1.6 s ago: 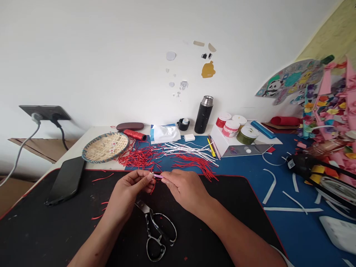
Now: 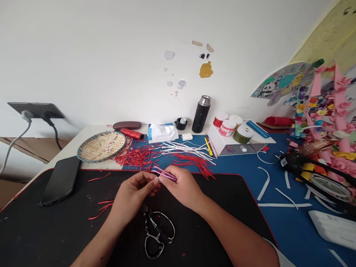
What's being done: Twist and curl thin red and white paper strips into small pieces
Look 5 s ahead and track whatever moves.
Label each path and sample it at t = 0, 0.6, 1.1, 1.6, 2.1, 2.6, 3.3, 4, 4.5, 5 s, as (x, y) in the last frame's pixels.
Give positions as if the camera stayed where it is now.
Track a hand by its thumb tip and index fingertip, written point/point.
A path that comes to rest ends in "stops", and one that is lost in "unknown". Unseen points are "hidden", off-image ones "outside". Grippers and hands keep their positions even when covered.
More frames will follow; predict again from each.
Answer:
right hand: (161, 178)/(164, 183) (161, 177)/(166, 182) (161, 175)/(165, 181) (159, 175)/(164, 181) (160, 174)/(165, 180) (157, 178)/(163, 184) (156, 181)/(156, 181) (159, 177)/(164, 183) (160, 177)/(166, 182) (159, 180)/(162, 184)

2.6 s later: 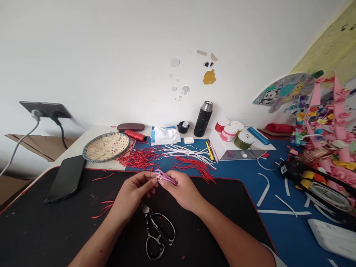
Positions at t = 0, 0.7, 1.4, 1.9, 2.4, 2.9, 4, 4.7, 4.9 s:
small red and white twisted strip piece: (158, 177) (159, 177) (158, 178) (158, 179) (157, 182) stops
left hand: (161, 178)/(160, 178) (159, 177)/(158, 182) (160, 182)/(159, 182) (159, 178)/(156, 186) (159, 177)/(156, 185) (159, 179)/(156, 186) (158, 176)/(157, 180) (159, 177)/(160, 177) (164, 182)/(162, 185)

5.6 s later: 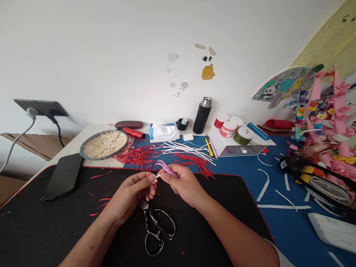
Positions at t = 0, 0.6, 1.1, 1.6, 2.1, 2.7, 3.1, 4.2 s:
pink curved tweezers: (167, 170) (166, 173) (166, 175) (166, 175) (165, 176) (165, 177) (165, 176) (166, 174)
small red and white twisted strip piece: (156, 179) (156, 182) (157, 187) (158, 188) (156, 184) stops
left hand: (158, 176)/(156, 186) (159, 178)/(155, 187) (159, 182)/(155, 191) (160, 185)/(160, 188) (159, 182)/(156, 187) stops
right hand: (159, 173)/(159, 176) (160, 176)/(164, 182) (162, 180)/(165, 184) (159, 180)/(165, 183) (159, 178)/(159, 181) (160, 178)/(159, 180) stops

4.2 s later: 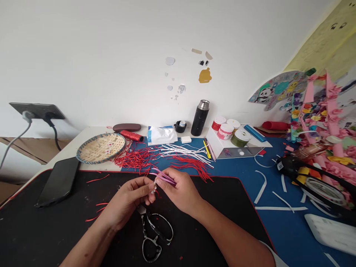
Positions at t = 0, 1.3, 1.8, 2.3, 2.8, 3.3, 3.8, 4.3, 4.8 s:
pink curved tweezers: (164, 177) (165, 174) (165, 174) (165, 175) (165, 174) (164, 177) (162, 181) (161, 184) (160, 186)
left hand: (158, 186)/(155, 192) (158, 183)/(156, 189) (158, 183)/(158, 172) (159, 183)/(159, 179) (158, 182)/(155, 179) (157, 183)/(156, 176) (155, 183)/(154, 176) (156, 185)/(154, 177) (158, 187)/(156, 178)
right hand: (157, 179)/(158, 182) (158, 177)/(157, 179) (159, 177)/(159, 180) (159, 178)/(160, 181) (159, 177)/(159, 181) (158, 179)/(158, 182) (158, 183)/(157, 185) (159, 186)/(158, 189) (160, 187)/(160, 189)

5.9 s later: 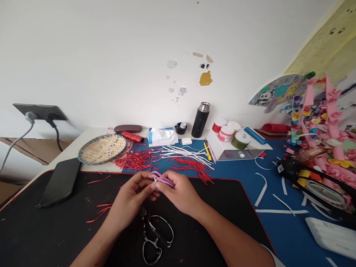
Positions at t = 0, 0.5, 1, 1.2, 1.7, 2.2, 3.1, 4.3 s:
small red and white twisted strip piece: (155, 181) (154, 187) (155, 189) (154, 189) (154, 189) (153, 183) stops
left hand: (159, 184)/(157, 179) (156, 184)/(156, 183) (151, 186)/(155, 184) (150, 187)/(157, 186) (152, 185)/(157, 185) (158, 186)/(157, 181) stops

